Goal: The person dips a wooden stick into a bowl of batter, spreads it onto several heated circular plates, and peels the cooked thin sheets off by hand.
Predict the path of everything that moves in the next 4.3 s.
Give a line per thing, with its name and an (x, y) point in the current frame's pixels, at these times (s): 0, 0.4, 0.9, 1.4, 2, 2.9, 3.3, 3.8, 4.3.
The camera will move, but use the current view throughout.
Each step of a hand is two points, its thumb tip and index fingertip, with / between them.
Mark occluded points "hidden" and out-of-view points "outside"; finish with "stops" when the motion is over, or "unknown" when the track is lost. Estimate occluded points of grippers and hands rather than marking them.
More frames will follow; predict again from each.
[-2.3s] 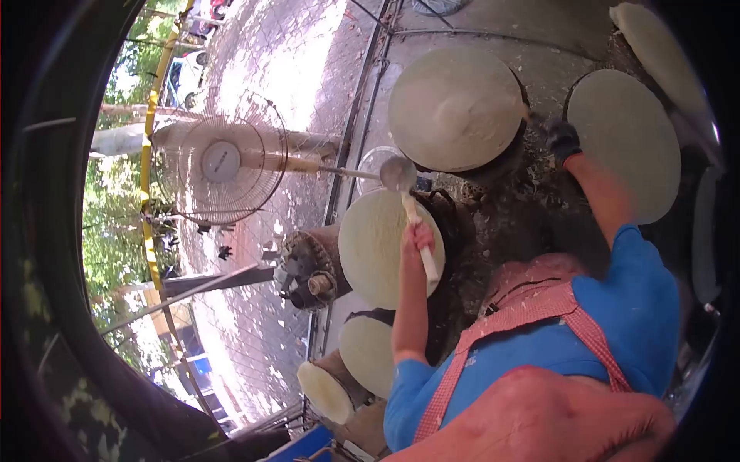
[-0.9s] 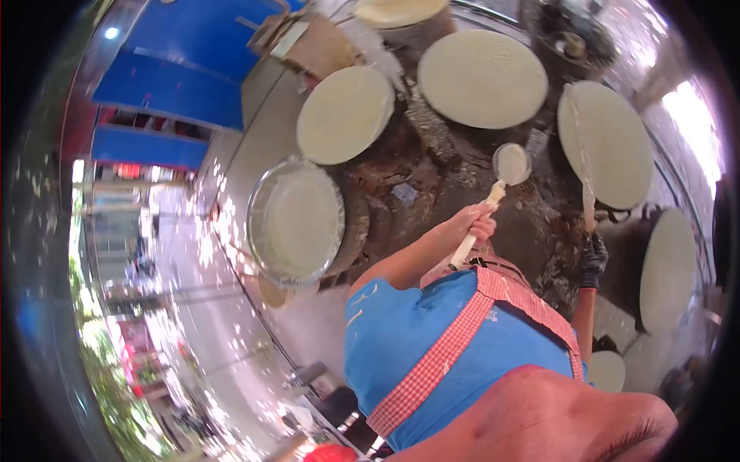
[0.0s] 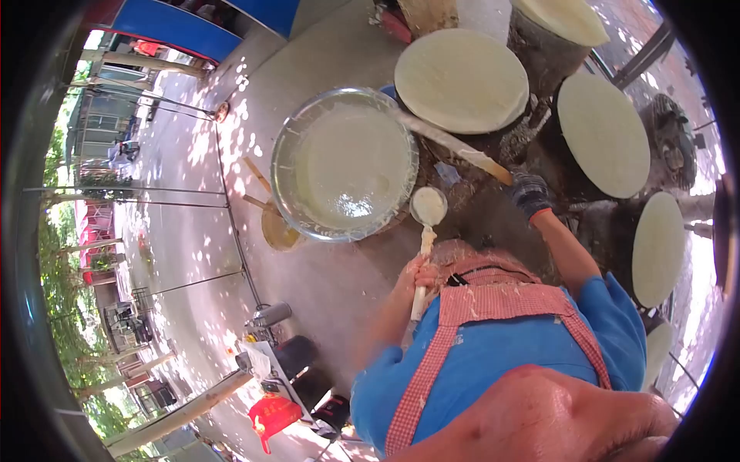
metal ladle with pale handle: (425, 248) (401, 244) (403, 211) (449, 168) (443, 158) (352, 210) (336, 193) (134, 198) (259, 181)
long flat wooden spreader stick: (457, 147) (406, 122) outside outside (617, 19) (370, 165) (377, 186) (240, 88) (357, 182)
thin round cooked pancake sheet: (461, 81) (461, 81) (478, 17) outside (555, 10) stops
left hand: (423, 253)/(429, 251) (400, 247)/(397, 263) (401, 221)/(408, 215) (450, 181)/(456, 172) (440, 169)/(448, 172) (356, 210)/(356, 212) (339, 191)/(340, 195) (140, 199)/(144, 197) (256, 188)/(259, 200)
right hand: (505, 184)/(511, 170) (451, 120)/(449, 115) outside outside (601, 39)/(603, 47) (400, 161)/(408, 156) (403, 201)/(413, 194) (306, 128)/(319, 103) (387, 226)/(396, 219)

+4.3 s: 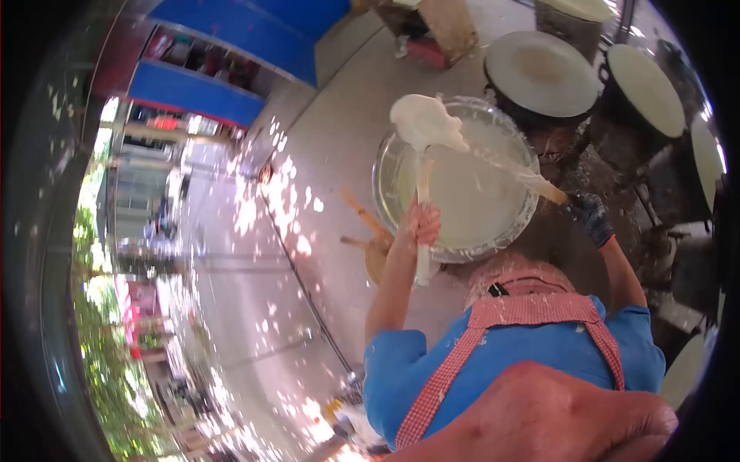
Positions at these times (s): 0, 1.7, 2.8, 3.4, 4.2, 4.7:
metal ladle with pale handle: (424, 185) outside (622, 419) (621, 405) (621, 377) (620, 367)
long flat wooden spreader stick: (520, 173) outside outside outside (596, 456) (595, 439)
left hand: (420, 194)/(428, 207) outside (619, 408)/(626, 418) (609, 404)/(624, 400) (607, 384)/(624, 371) (605, 375)/(621, 361)
right hand: (564, 207)/(567, 200) outside (548, 459)/outside outside outside outside

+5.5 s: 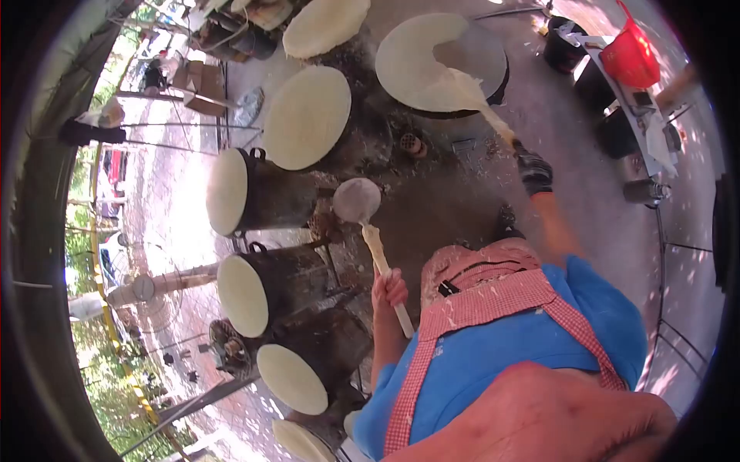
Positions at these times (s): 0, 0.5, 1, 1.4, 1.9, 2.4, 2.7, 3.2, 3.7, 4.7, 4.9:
metal ladle with pale handle: (377, 248) (385, 244) (420, 202) (425, 193) (403, 209) (396, 181) (400, 118) (413, 136) (372, 200) (325, 345) (310, 335)
long flat wooden spreader stick: (486, 111) (491, 78) (481, 113) (479, 28) (463, 86) (472, 63) (483, 65) (451, 91) (389, 121) (278, 256) (254, 245)
left hand: (384, 274)/(381, 256) (395, 269)/(392, 244) (420, 220)/(422, 233) (430, 209)/(435, 219) (405, 218)/(407, 229) (398, 190)/(399, 199) (403, 121)/(404, 127) (422, 137)/(426, 138) (374, 199)/(377, 197) (329, 348)/(327, 342) (314, 339)/(311, 332)
right hand: (513, 154)/(511, 147) (511, 117)/(511, 111) (515, 118)/(516, 109) (493, 51)/(494, 52) (494, 116)/(491, 107) (507, 72)/(505, 67) (522, 88)/(518, 79) (512, 138)/(509, 127) (446, 142)/(444, 135) (301, 231)/(297, 223) (290, 241)/(289, 236)

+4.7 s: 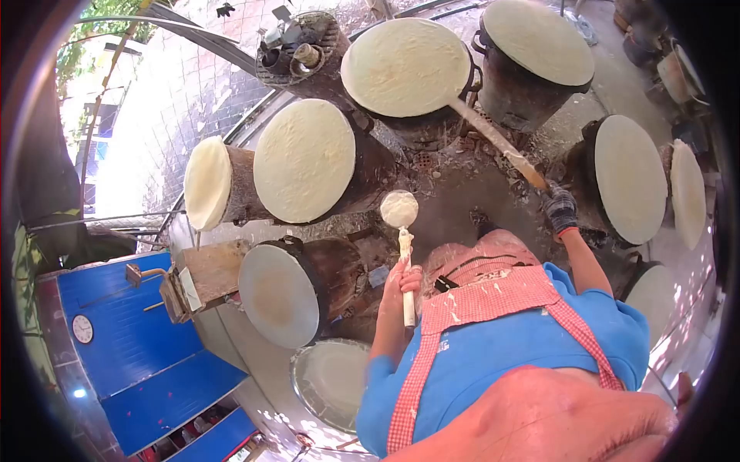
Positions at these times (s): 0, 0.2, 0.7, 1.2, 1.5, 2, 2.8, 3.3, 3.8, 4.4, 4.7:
metal ladle with pale handle: (405, 249) (416, 230) (399, 217) (385, 207) (384, 192) (434, 170) (577, 158) (577, 177) (475, 327) (391, 386) (383, 381)
long flat wooden spreader stick: (498, 141) (497, 92) (457, 38) (365, 131) outside (590, 91) (690, 247) (698, 175) (449, 123) (362, 381) (354, 364)
thin round cooked pancake sheet: (406, 66) (406, 66) (406, 66) (406, 66) (398, 27) outside (682, 191) (689, 186) hidden hidden hidden
left hand: (404, 258)/(410, 252) (414, 238)/(420, 230) (399, 223)/(403, 229) (387, 213)/(390, 213) (387, 198)/(389, 198) (431, 180)/(429, 186) (572, 164)/(568, 172) (576, 183)/(580, 179) (480, 329)/(477, 323) (391, 382)/(392, 383) (384, 378)/(386, 379)
right hand: (542, 190)/(547, 180) (516, 156)/(517, 149) (462, 89)/(461, 85) (426, 97)/(420, 90) (422, 6)/(422, 6) outside (688, 237)/(684, 240) (692, 195)/(687, 202) (518, 124)/(514, 123) (353, 361)/(346, 356) (359, 349)/(355, 339)

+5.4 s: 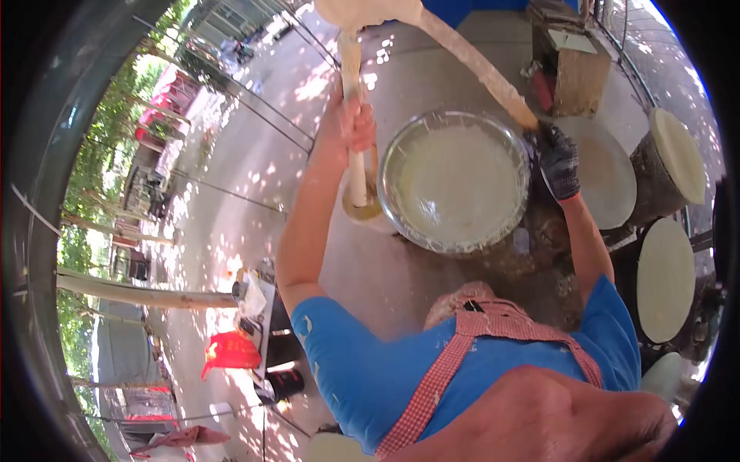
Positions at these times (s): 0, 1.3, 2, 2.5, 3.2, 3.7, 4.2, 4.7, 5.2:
metal ladle with pale handle: (351, 81) (593, 153) (553, 143) (524, 175) (527, 181) (528, 181) (502, 203) (495, 223) (485, 234)
long flat wooden spreader stick: (480, 66) (627, 184) (600, 150) (626, 180) (614, 174) (611, 140) (584, 144) (576, 161) (571, 184)
left hand: (369, 95)/(368, 98) (596, 165)/(590, 149) (543, 165)/(545, 142) (512, 196)/(521, 172) (520, 206)/(519, 182) (521, 206)/(522, 181) (507, 234)/(494, 212) (504, 251)/(487, 231) (492, 261)/(478, 240)
right hand: (531, 139)/(538, 131) (628, 242)/(630, 235) (607, 189)/(607, 190) (614, 203)/(610, 204) (626, 212)/(623, 204) (632, 190)/(629, 188) (624, 186)/(619, 179) (622, 189)/(617, 183) (623, 209)/(619, 204)

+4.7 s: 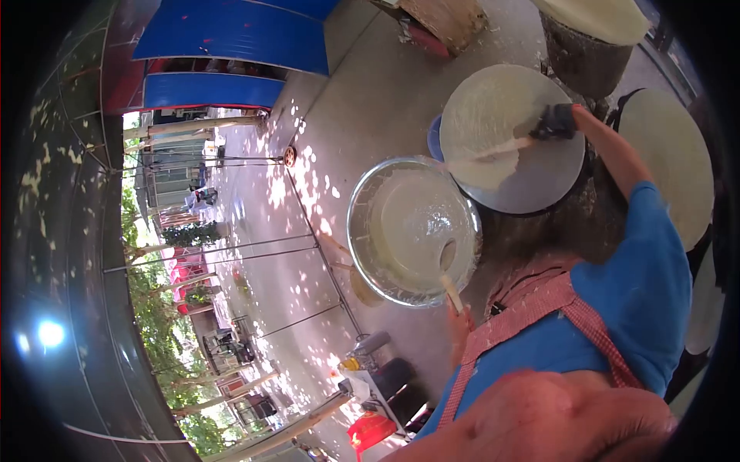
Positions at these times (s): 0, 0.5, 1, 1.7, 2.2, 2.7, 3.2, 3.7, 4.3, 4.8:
metal ladle with pale handle: (450, 286) (448, 299) (435, 306) (420, 336) (456, 316) (471, 304) (448, 309) (443, 300) (496, 220) (458, 294)
long flat wooden spreader stick: (491, 151) (508, 165) (522, 227) (554, 213) (566, 166) (539, 83) (546, 157) (543, 161) (550, 188) (487, 208)
left hand: (468, 307)/(448, 295) (463, 320)/(446, 306) (440, 322)/(441, 312) (420, 352)/(423, 356) (452, 328)/(451, 336) (468, 318)/(465, 327) (446, 319)/(446, 325) (440, 305)/(445, 298) (508, 219)/(503, 228) (457, 294)/(458, 300)
right hand: (560, 132)/(551, 128) (577, 141)/(570, 139) (544, 271)/(546, 264) (564, 259)/(567, 249) (577, 218)/(579, 213) (575, 125)/(578, 118) (565, 202)/(566, 199) (578, 190)/(576, 177) (586, 240)/(586, 234) (546, 263)/(547, 251)

